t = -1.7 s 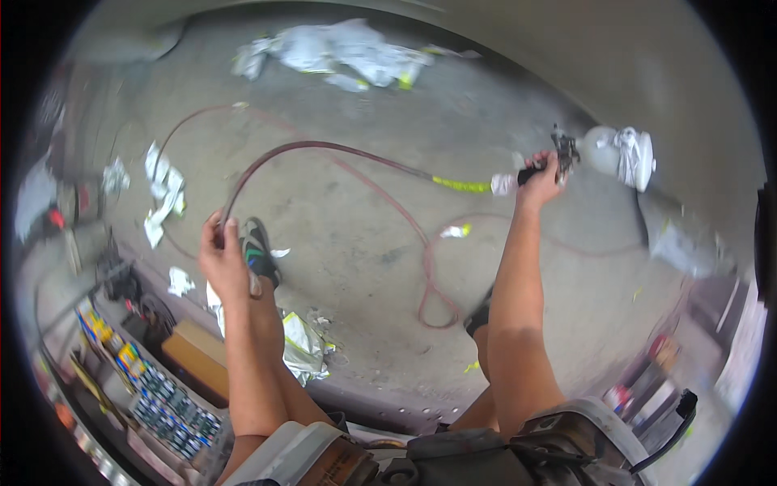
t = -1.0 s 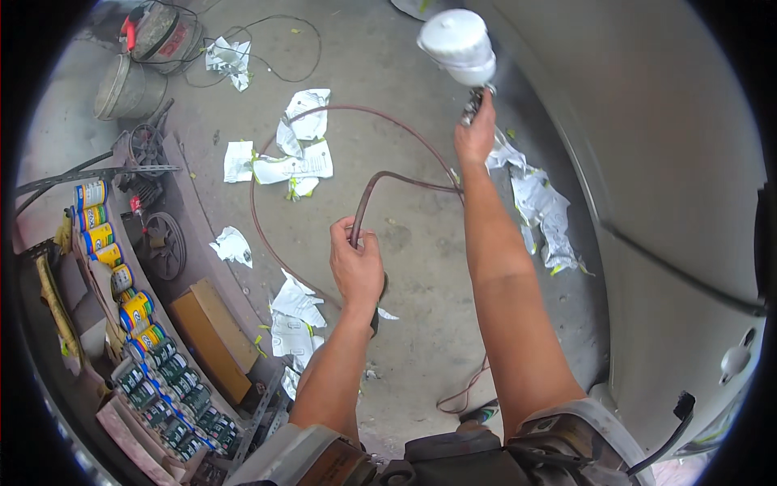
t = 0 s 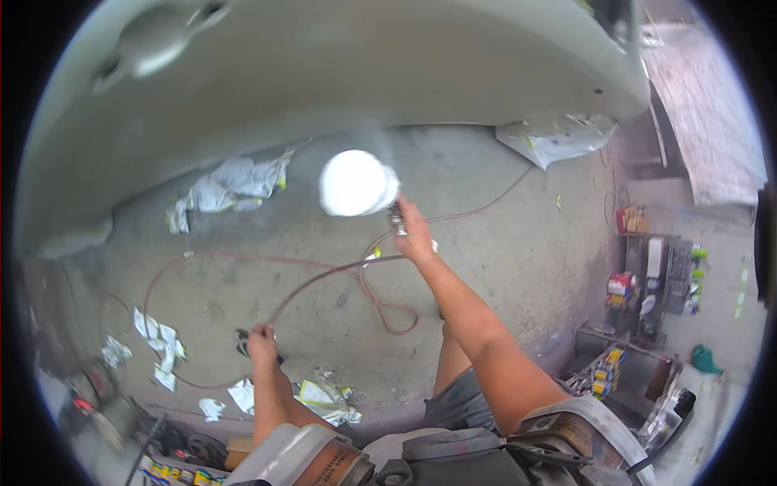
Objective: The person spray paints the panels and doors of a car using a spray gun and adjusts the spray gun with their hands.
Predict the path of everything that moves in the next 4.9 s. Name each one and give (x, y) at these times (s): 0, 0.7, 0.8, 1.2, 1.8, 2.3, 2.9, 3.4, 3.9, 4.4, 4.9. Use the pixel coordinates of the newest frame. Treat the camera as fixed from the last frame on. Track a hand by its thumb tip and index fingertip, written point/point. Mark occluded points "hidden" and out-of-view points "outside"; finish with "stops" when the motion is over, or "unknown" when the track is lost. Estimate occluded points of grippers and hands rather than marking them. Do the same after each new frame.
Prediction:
spray gun with white cup: (388, 204) (689, 225) (697, 234) (724, 231) (753, 209) (730, 197) (734, 138) (680, 90) (665, 87) (681, 73) (676, 28)
red air hose with yellow tape: (322, 276) (604, 281) (626, 280) (680, 323) (721, 275) (703, 244) (679, 181) (601, 186) (613, 176) (640, 164) (655, 141)
left hand: (268, 327)/(266, 330) (680, 266)/(666, 218) unknown
right hand: (394, 224)/(397, 192) (686, 239)/(681, 227) (694, 243)/(689, 228) (725, 247)/(717, 230) (755, 223)/(747, 209) (732, 207)/(724, 200) (739, 151)/(732, 139) (682, 100)/(676, 94) (666, 93)/(661, 90) (686, 83)/(676, 69) (678, 34)/(670, 28)

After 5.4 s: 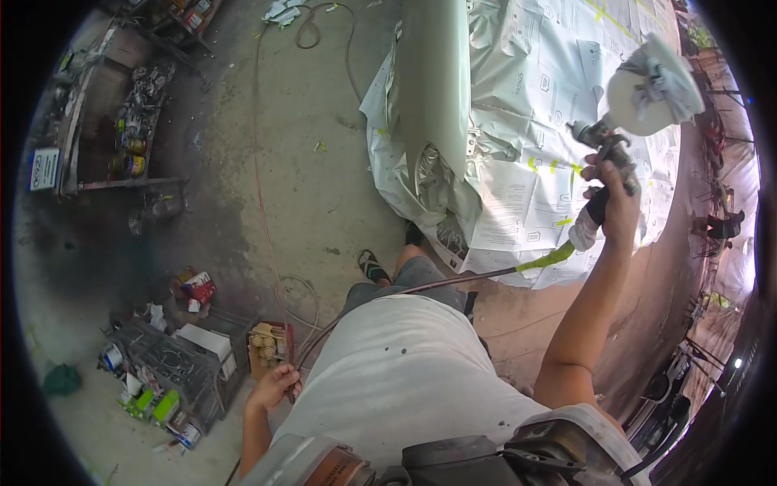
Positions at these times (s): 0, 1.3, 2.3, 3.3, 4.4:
spray gun with white cup: (607, 136) outside outside (531, 157) (422, 109)
red air hose with yellow tape: (443, 282) (481, 163) (475, 151) (469, 278) (245, 207)
left hand: (295, 371)/(295, 376) (360, 382)/(337, 349) (330, 351)/(317, 321) (358, 308)/(354, 293) (158, 246)/(159, 238)
right hand: (606, 161)/(599, 149) outside outside (540, 177)/(530, 158) (405, 125)/(429, 111)

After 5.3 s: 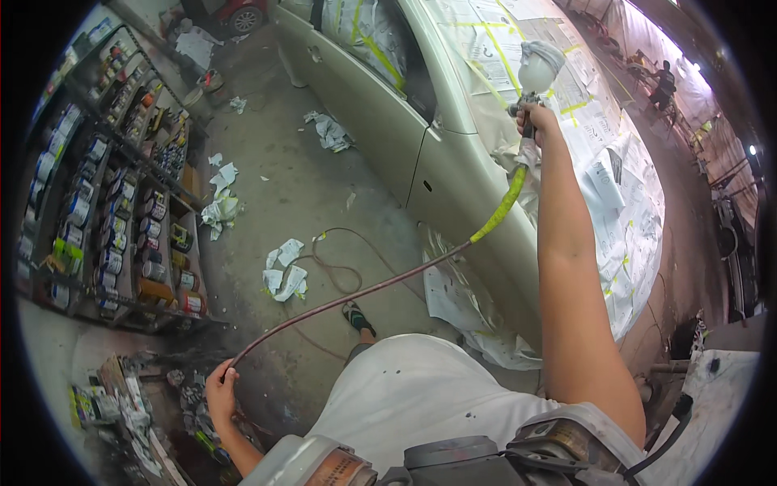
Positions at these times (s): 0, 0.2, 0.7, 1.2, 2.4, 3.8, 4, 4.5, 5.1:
spray gun with white cup: (529, 102) (514, 57) outside outside (549, 165) (449, 283) (536, 257) (486, 126) (573, 257)
red air hose with yellow tape: (364, 292) (339, 232) (304, 107) (287, 47) (318, 235) (326, 283) (339, 252) (404, 279) (395, 345)
left hand: (236, 370)/(237, 362) (195, 312)/(198, 306) (165, 195)/(169, 196) (177, 114)/(178, 121) (236, 181)/(240, 180) (402, 240)/(424, 251) (388, 317)/(415, 299) (389, 287)/(385, 284) (336, 306)/(335, 301)
right hand: (523, 107)/(522, 110) (507, 55)/(505, 60) outside outside (539, 166)/(535, 175) (430, 297)/(445, 290) (519, 260)/(526, 263) (482, 132)/(485, 141) (578, 261)/(570, 268)

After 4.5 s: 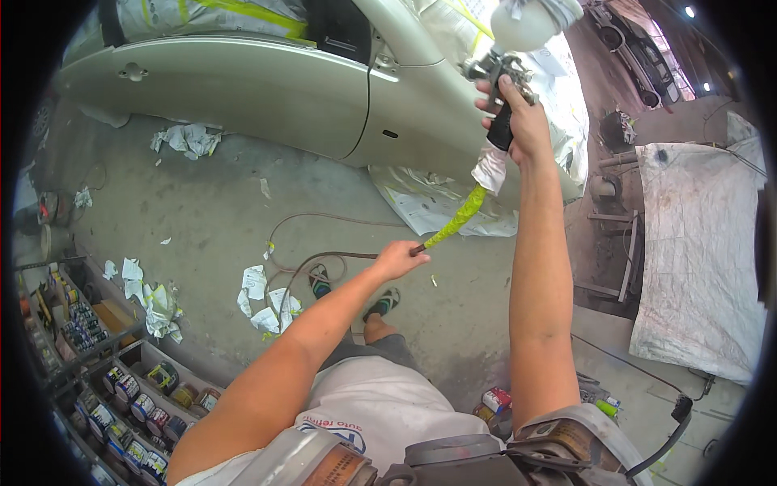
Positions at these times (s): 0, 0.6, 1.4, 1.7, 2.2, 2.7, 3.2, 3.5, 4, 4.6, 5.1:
spray gun with white cup: (500, 66) (577, 152) (587, 203) (525, 141) (466, 126) (579, 226) (563, 235) (493, 193) (390, 170) (548, 234) (568, 255)
red air hose with yellow tape: (431, 243) (433, 289) (487, 281) (394, 268) (433, 260) (442, 285) (445, 278) (402, 272) (388, 264) (446, 296) (414, 287)
left hand: (428, 260)/(414, 258) (362, 303)/(355, 299) (469, 282)/(462, 271) (497, 201)/(501, 196) (458, 195)/(467, 193) (580, 258)/(588, 247) (561, 267)/(562, 259) (460, 234)/(461, 231) (392, 228)/(397, 222) (437, 308)/(427, 300) (344, 309)/(333, 305)
right hand: (507, 77)/(498, 81) (587, 158)/(574, 159) (581, 208)/(576, 207) (518, 156)/(519, 153) (462, 147)/(464, 143) (565, 239)/(565, 238) (551, 247)/(552, 245) (480, 207)/(484, 201) (391, 192)/(394, 167) (540, 245)/(536, 243) (560, 256)/(559, 253)

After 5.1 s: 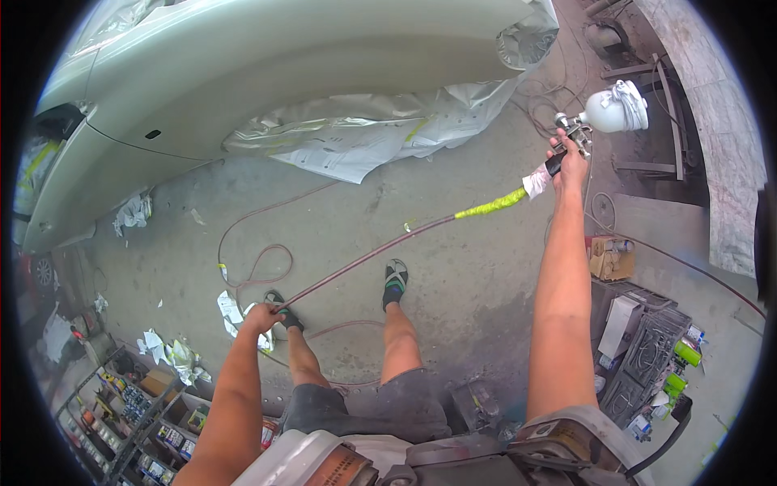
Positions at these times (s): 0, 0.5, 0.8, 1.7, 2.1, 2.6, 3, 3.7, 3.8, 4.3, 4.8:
spray gun with white cup: (577, 126) (472, 135) (270, 179) (211, 211) (225, 203) (248, 187) (251, 179) (281, 157) (307, 153) (441, 142) (200, 224)
red air hose with yellow tape: (370, 254) (304, 283) (221, 283) (204, 299) (190, 279) (180, 253) (183, 258) (226, 239) (228, 231) (228, 213) (206, 290)
left hand: (283, 319)/(275, 316) (202, 341)/(201, 341) (142, 329)/(143, 329) (138, 332)/(136, 332) (142, 296)/(140, 296) (143, 278)/(142, 278) (143, 274)/(142, 274) (165, 262)/(162, 258) (163, 264)/(160, 261) (164, 272)/(161, 273) (198, 274)/(181, 249)
right hand: (562, 131)/(560, 127) (460, 159)/(456, 156) (262, 210)/(266, 202) (207, 230)/(217, 211) (220, 219)/(232, 203) (240, 196)/(251, 184) (246, 193)/(255, 179) (280, 174)/(282, 166) (302, 167)/(306, 158) (414, 136)/(422, 132) (204, 241)/(206, 220)

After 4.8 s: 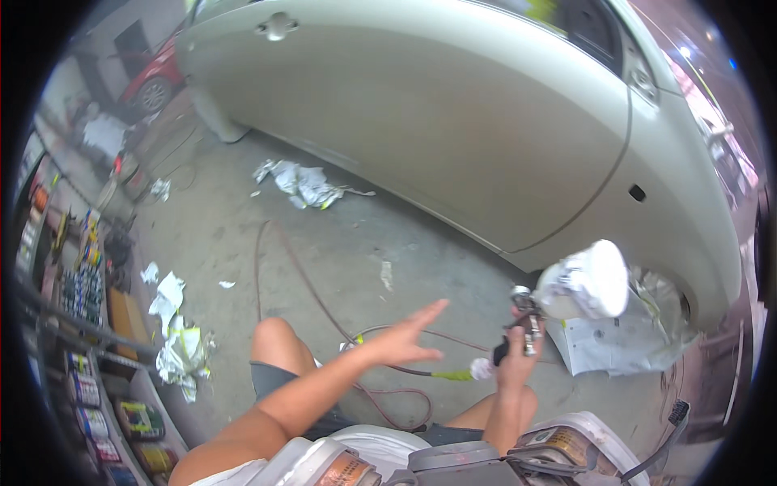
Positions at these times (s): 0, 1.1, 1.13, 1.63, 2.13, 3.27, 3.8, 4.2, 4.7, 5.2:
spray gun with white cup: (528, 306) (171, 180) (172, 185) (461, 298) (351, 213) (391, 256) (419, 238) (274, 163) (279, 164) (467, 250)
red air hose with yellow tape: (419, 373) (325, 369) (326, 368) (431, 383) (422, 360) (476, 326) (461, 342) (394, 304) (416, 289) (479, 348)
left hand: (434, 347)/(436, 298) (189, 194)/(199, 202) (186, 197)/(196, 205) (457, 311)/(448, 310) (353, 221)/(358, 230) (396, 260)/(396, 263) (419, 250)/(418, 259) (280, 169)/(287, 179) (276, 174)/(285, 182) (463, 262)/(462, 270)
right hand: (520, 328)/(535, 310) (414, 403)/(418, 398) (417, 405)/(421, 401) (446, 398)/(457, 404) (456, 419)/(459, 421) (489, 383)/(496, 383) (491, 382)/(492, 381) (462, 383)/(468, 368) (470, 366)/(476, 352) (493, 369)/(498, 368)

